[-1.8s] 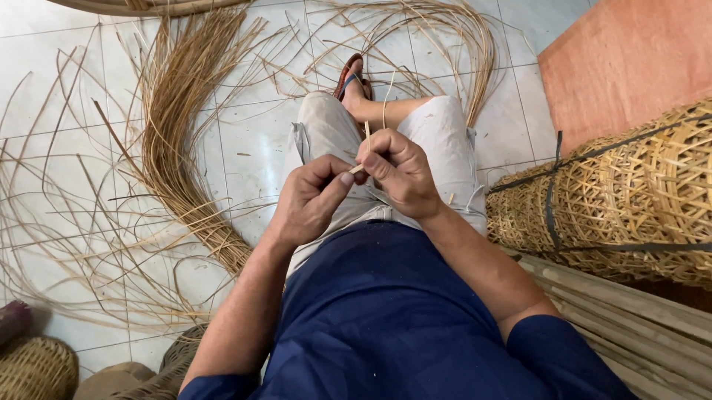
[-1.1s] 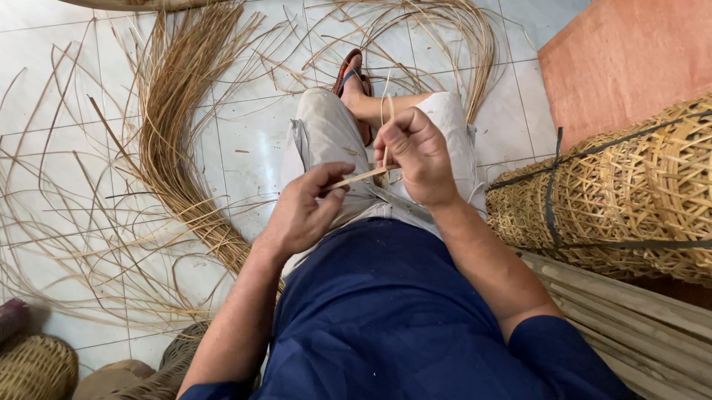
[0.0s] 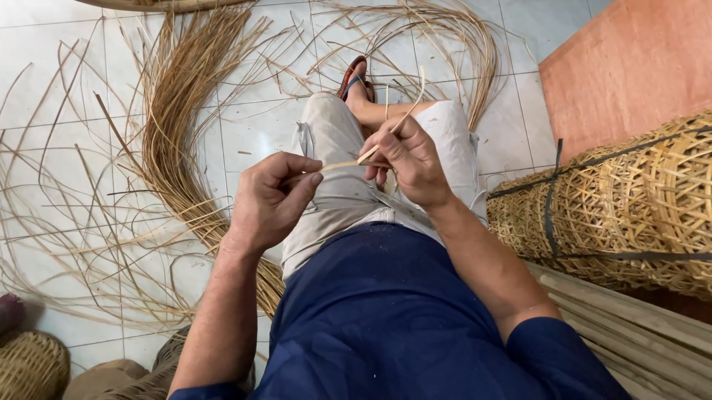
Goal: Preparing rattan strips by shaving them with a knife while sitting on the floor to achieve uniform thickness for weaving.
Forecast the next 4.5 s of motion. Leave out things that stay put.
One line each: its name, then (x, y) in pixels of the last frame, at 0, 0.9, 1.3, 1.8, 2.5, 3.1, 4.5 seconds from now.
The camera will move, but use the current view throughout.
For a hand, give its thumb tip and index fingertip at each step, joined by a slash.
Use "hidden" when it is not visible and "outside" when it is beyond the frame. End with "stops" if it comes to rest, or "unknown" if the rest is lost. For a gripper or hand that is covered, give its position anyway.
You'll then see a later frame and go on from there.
thin pale rattan strip: (354, 163) (370, 172) (364, 173) (357, 178) (369, 191) (375, 193) (355, 185)
left hand: (313, 178)/(316, 167) (359, 175)/(361, 168) (330, 180)/(336, 181) (325, 188)/(328, 187) (342, 206)/(351, 199) (342, 212)/(358, 201) (332, 191)/(345, 188)
right hand: (384, 132)/(377, 139) (399, 131)/(391, 140) (412, 123)/(402, 133) (411, 123)/(398, 134) (393, 136)/(389, 148) (401, 135)/(398, 145) (359, 174)/(358, 179)

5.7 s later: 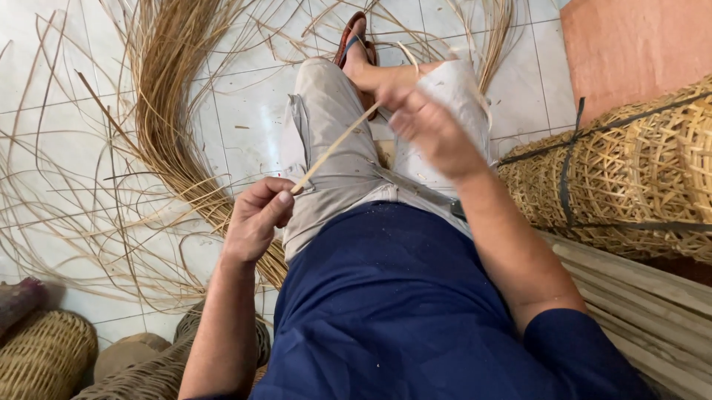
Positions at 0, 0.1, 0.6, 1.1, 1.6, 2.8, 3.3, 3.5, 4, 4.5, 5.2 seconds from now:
thin pale rattan strip: (343, 138) (355, 149) (354, 162) (364, 167) (359, 168) (356, 177) (350, 181) (348, 185) (352, 196) (353, 200) (364, 151)
left hand: (288, 195)/(296, 193) (303, 198)/(309, 191) (310, 188)/(307, 189) (334, 189)/(339, 183) (342, 179)/(335, 182) (323, 192)/(324, 189) (313, 190)/(314, 190) (318, 192)/(317, 193) (331, 205)/(334, 203) (348, 203)/(352, 194) (314, 193)/(307, 185)
right hand: (394, 123)/(393, 114) (357, 160)/(353, 127) (374, 147)/(377, 150) (379, 153)/(379, 152) (371, 164)/(369, 162) (374, 169)/(369, 173) (371, 179)/(368, 188) (362, 181)/(363, 189) (366, 193)/(366, 206) (363, 199)/(362, 211) (423, 125)/(425, 117)

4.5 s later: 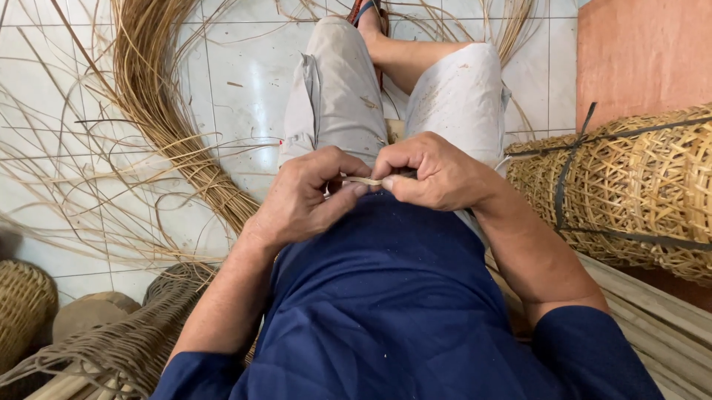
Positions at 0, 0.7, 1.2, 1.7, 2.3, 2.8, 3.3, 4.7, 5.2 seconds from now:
thin pale rattan strip: (369, 181) (383, 130) (372, 93) (409, 79) (409, 130) (426, 133) (387, 156) (401, 117) (434, 115)
black-handled knife: (479, 205) (479, 205) (460, 192) (515, 197) (588, 166) (422, 182) (707, 105) (449, 171) (666, 51)
left hand: (364, 183)/(368, 174) (324, 167)/(317, 158) (331, 143)/(341, 140) (362, 124)/(370, 131) (347, 173)/(350, 188) (363, 170)/(372, 166) (273, 213)/(279, 222) (336, 164)/(338, 172) (313, 190)/(317, 196)
right hand: (382, 181)/(379, 194) (449, 109)/(452, 101) (464, 218)/(459, 186) (469, 171)/(440, 147) (468, 133)/(447, 84) (403, 195)/(372, 149) (554, 97)/(541, 51) (433, 182)/(405, 141) (609, 63)/(589, 30)

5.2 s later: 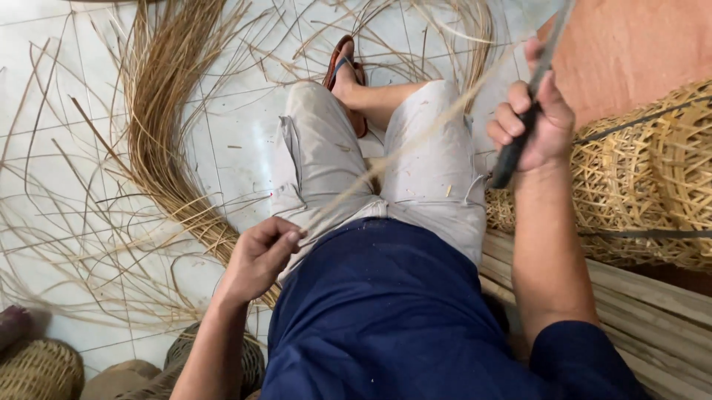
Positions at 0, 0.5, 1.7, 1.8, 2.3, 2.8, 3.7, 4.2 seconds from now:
thin pale rattan strip: (400, 150) (388, 181) (397, 183) (393, 178) (385, 160) (391, 171) (400, 180) (402, 176)
black-handled knife: (538, 83) (414, 188) (374, 195) (378, 203) (400, 218) (379, 207) stops
left hand: (302, 231)/(306, 236) (351, 207)/(352, 206) (374, 210)/(380, 202) (369, 207)/(373, 200) (352, 196)/(356, 191) (365, 204)/(364, 202) (369, 211)/(370, 206) (370, 212)/(371, 207)
right hand: (539, 86)/(518, 60) (414, 192)/(387, 167) (389, 211)/(354, 179) (390, 214)/(353, 183) (421, 239)/(384, 194) (399, 226)/(364, 186) (398, 225)/(362, 190) (398, 220)/(359, 189)

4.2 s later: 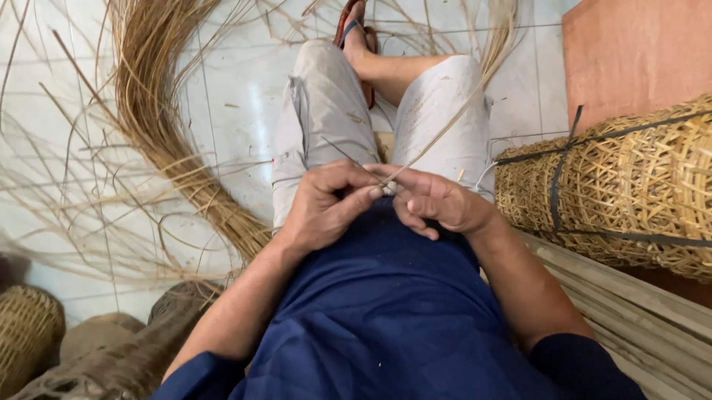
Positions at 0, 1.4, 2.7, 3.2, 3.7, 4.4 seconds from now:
thin pale rattan strip: (416, 158) (423, 155) (392, 189) (407, 182) (392, 172) (391, 159)
left hand: (379, 193)/(380, 188) (378, 190)/(379, 183) (380, 190)/(382, 185) (381, 187)/(392, 172) (380, 186)/(385, 180) (368, 162)/(374, 154)
right hand: (408, 204)/(367, 167) (415, 200)/(377, 161) (402, 188)/(384, 195) (424, 188)/(399, 192) (398, 166)/(385, 163) (405, 165)/(401, 152)

